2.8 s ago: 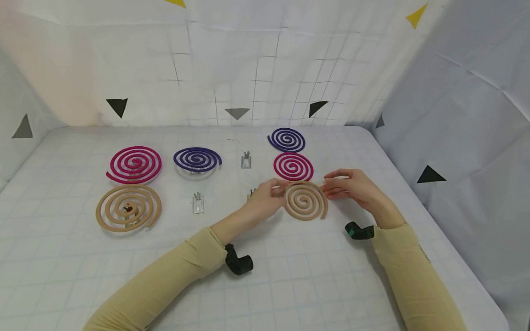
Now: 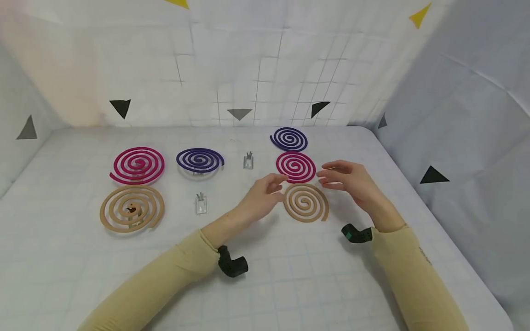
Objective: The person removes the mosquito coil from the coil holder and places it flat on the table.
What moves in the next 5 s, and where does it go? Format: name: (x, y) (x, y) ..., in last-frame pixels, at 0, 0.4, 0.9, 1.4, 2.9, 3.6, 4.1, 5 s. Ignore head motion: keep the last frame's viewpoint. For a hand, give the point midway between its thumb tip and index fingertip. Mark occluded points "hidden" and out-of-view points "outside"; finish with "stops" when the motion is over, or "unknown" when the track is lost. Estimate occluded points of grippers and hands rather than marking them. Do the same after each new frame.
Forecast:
purple mosquito coil: (200, 159) (200, 159) (200, 159) (200, 159) (199, 158) (199, 155) (201, 153) (242, 136)
left hand: (289, 186) (241, 168) (193, 147) (183, 148) (184, 153) (183, 152) (185, 150) (227, 138)
right hand: (328, 169) (301, 157) (259, 146) (230, 141) (227, 159) (228, 157) (230, 154) (271, 133)

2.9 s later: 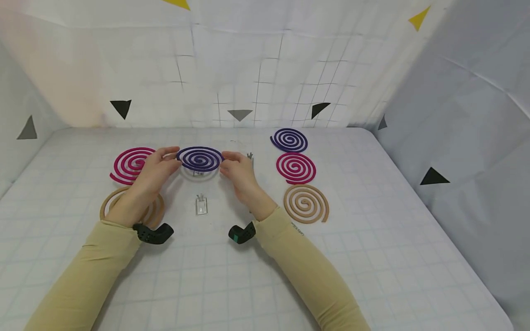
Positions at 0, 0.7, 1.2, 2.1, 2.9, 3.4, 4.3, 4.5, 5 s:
purple mosquito coil: (200, 158) (200, 155) (201, 153) (243, 137) (291, 135) (309, 135) (330, 150) stops
left hand: (184, 154) (184, 152) (185, 151) (228, 138) (281, 132) (299, 134) (321, 149) stops
right hand: (227, 159) (229, 157) (231, 155) (272, 134) (322, 135) (341, 136) (358, 149) (357, 149) (354, 147)

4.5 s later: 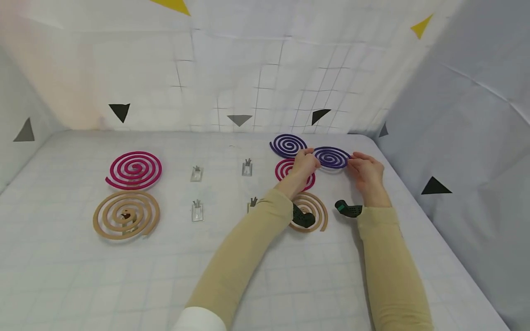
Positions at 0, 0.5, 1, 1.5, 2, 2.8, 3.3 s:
purple mosquito coil: (331, 156) (329, 155) (327, 155) (326, 152) (324, 149) stops
left hand: (322, 156) (323, 157) (325, 160) (326, 160) (328, 160) (325, 160) (283, 164)
right hand: (357, 156) (355, 154) (352, 157) (353, 155) (350, 153) (346, 146) (324, 137)

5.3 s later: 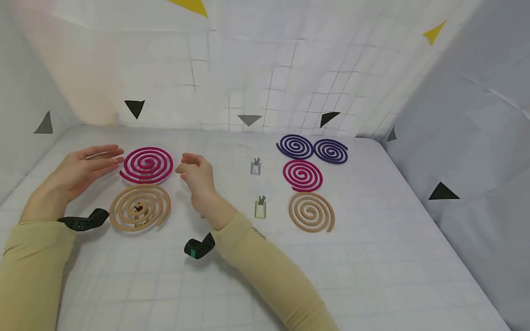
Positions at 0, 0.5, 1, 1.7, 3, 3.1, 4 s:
pink mosquito coil: (147, 165) (147, 165) (148, 165) (147, 161) (151, 147) (151, 146) (195, 147)
left hand: (121, 154) (125, 157) (127, 157) (129, 156) (127, 140) (125, 138) (176, 145)
right hand: (183, 162) (173, 174) (173, 173) (173, 169) (181, 156) (182, 155) (228, 153)

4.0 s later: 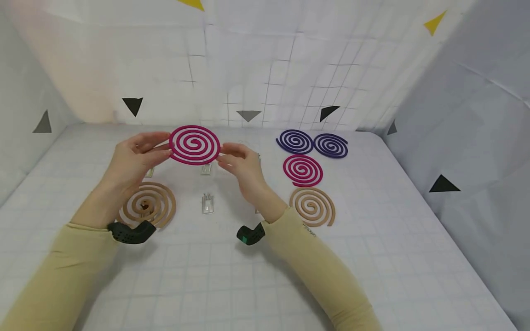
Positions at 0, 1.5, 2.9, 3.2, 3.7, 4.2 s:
pink mosquito coil: (195, 144) (332, 155) (342, 174) stops
left hand: (175, 142) (325, 156) (341, 177) stops
right hand: (227, 149) (362, 156) (370, 164) stops

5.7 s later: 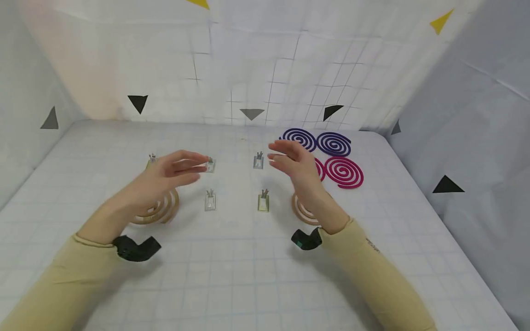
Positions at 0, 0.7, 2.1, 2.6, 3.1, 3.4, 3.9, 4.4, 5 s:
tan mosquito coil: (149, 201) (149, 201) (147, 201) (147, 199) (149, 196) (149, 194) (161, 179) (209, 175) (264, 175)
left hand: (209, 168) (126, 173) (131, 190) (132, 189) (131, 187) (130, 184) (141, 173) (190, 171) (246, 171)
right hand: (279, 149) (192, 166) (179, 197) (181, 195) (182, 192) (183, 191) (199, 176) (242, 173) (296, 175)

